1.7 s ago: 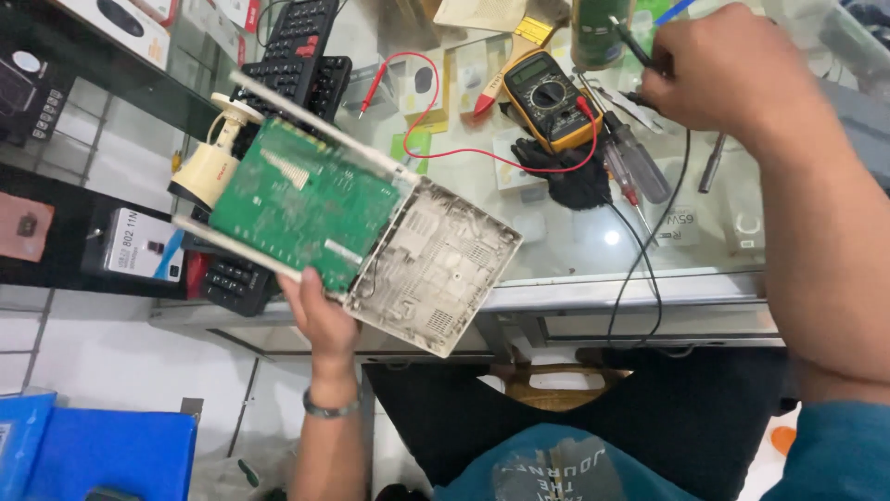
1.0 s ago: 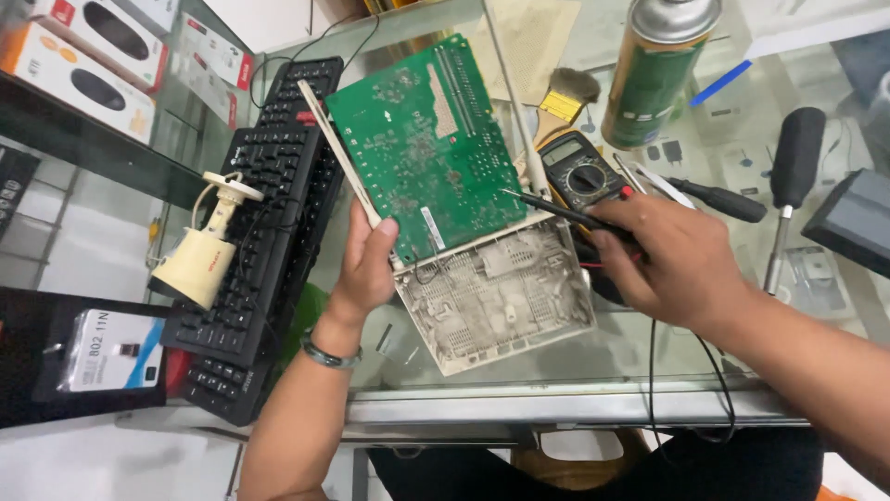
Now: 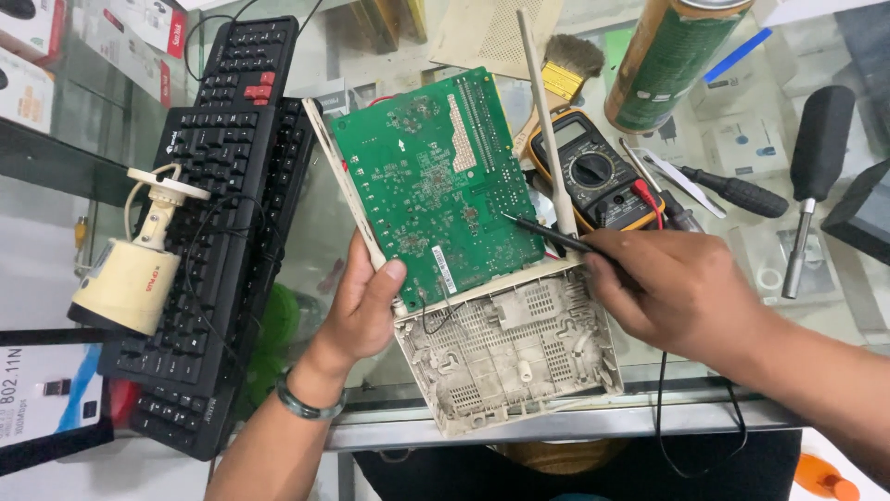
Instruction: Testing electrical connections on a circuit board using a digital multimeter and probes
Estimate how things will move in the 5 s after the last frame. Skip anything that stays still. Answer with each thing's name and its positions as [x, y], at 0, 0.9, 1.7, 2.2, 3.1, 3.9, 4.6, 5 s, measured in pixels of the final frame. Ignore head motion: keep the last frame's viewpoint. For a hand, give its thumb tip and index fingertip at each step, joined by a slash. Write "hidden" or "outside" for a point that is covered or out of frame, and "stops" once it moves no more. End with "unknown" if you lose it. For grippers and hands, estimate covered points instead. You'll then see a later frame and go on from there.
opened white router with green circuit board: [470, 253] [480, 285] [480, 315] stops
black multimeter probe: [563, 239] [562, 241] [554, 268] [580, 259] [552, 295] [549, 300] stops
red multimeter probe: [352, 148] [352, 148] [357, 148] [360, 149] [491, 210] stops
left hand: [395, 263]/[388, 200] [411, 263]/[424, 218] [387, 146]/[370, 107] [346, 138]/[352, 129] [482, 199]/[487, 194] stops
right hand: [594, 261]/[588, 240] [600, 261]/[593, 246] [590, 288]/[564, 294] [576, 299]/[570, 276] [573, 326]/[551, 310] [574, 328]/[556, 320] stops

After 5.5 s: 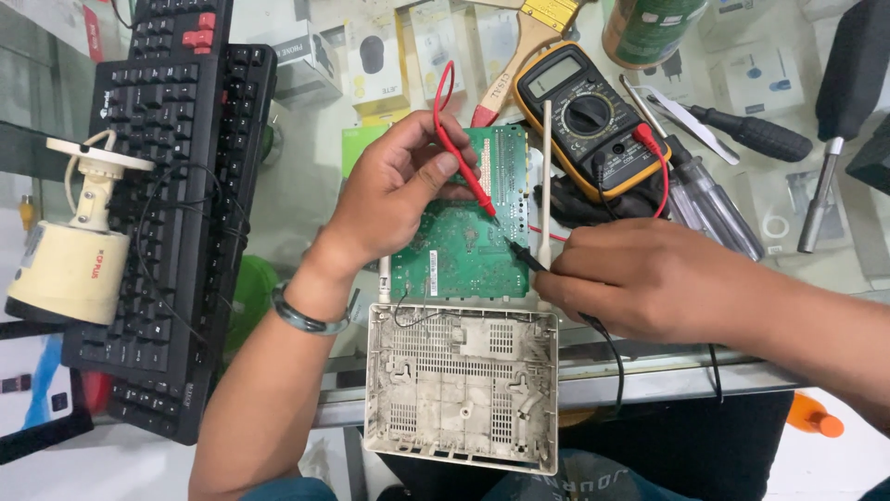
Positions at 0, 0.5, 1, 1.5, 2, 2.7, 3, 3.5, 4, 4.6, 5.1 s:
black multimeter probe: [533, 263] [530, 263] [534, 256] [538, 245] [538, 239] [538, 236] [537, 233] [545, 214] [710, 111] [707, 103] hidden
red multimeter probe: [469, 175] [469, 178] [470, 175] [471, 171] [473, 169] [474, 169] [474, 168] [464, 152] [341, 128] stops
left hand: [455, 160]/[465, 148] [458, 165]/[469, 152] [460, 162]/[466, 152] [455, 158]/[461, 144] [457, 155]/[464, 144] [458, 158]/[467, 146] [458, 157]/[464, 142] [446, 146]/[455, 131] [324, 92]/[338, 70] [357, 130]/[346, 78] [407, 200]/[377, 148]
right hand: [556, 289]/[546, 281] [553, 296]/[540, 280] [555, 284]/[545, 273] [555, 275]/[545, 261] [553, 273]/[544, 253] [555, 261]/[549, 250] [554, 259]/[544, 245] [574, 240]/[555, 229] [765, 119]/[714, 106] [716, 83]/[718, 77] [567, 194]/[589, 106]

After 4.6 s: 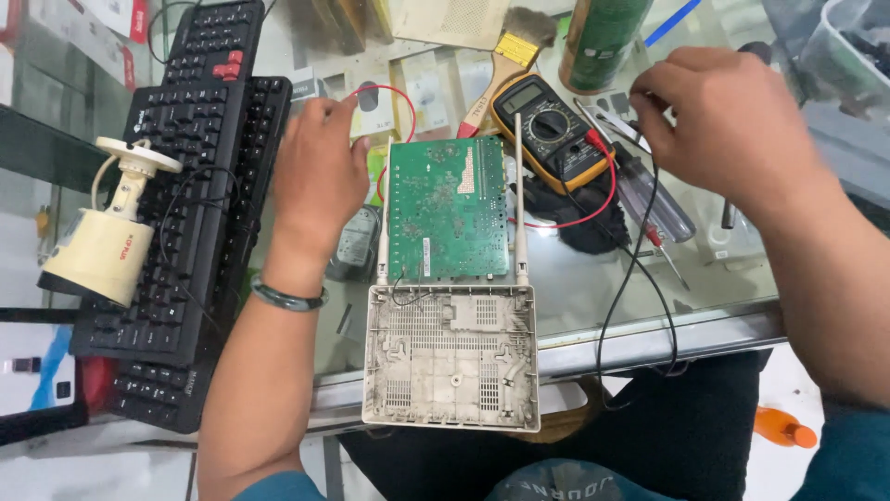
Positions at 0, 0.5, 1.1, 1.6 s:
black cloth glove: [581, 218] [581, 218] [581, 218] [574, 167]
left hand: [362, 143]/[354, 100] [405, 197]/[379, 156] [407, 203]/[389, 169] [391, 188]/[396, 191]
right hand: [647, 101]/[649, 98] [539, 193]/[552, 121] [558, 188]/[559, 168] [597, 116]/[594, 113]

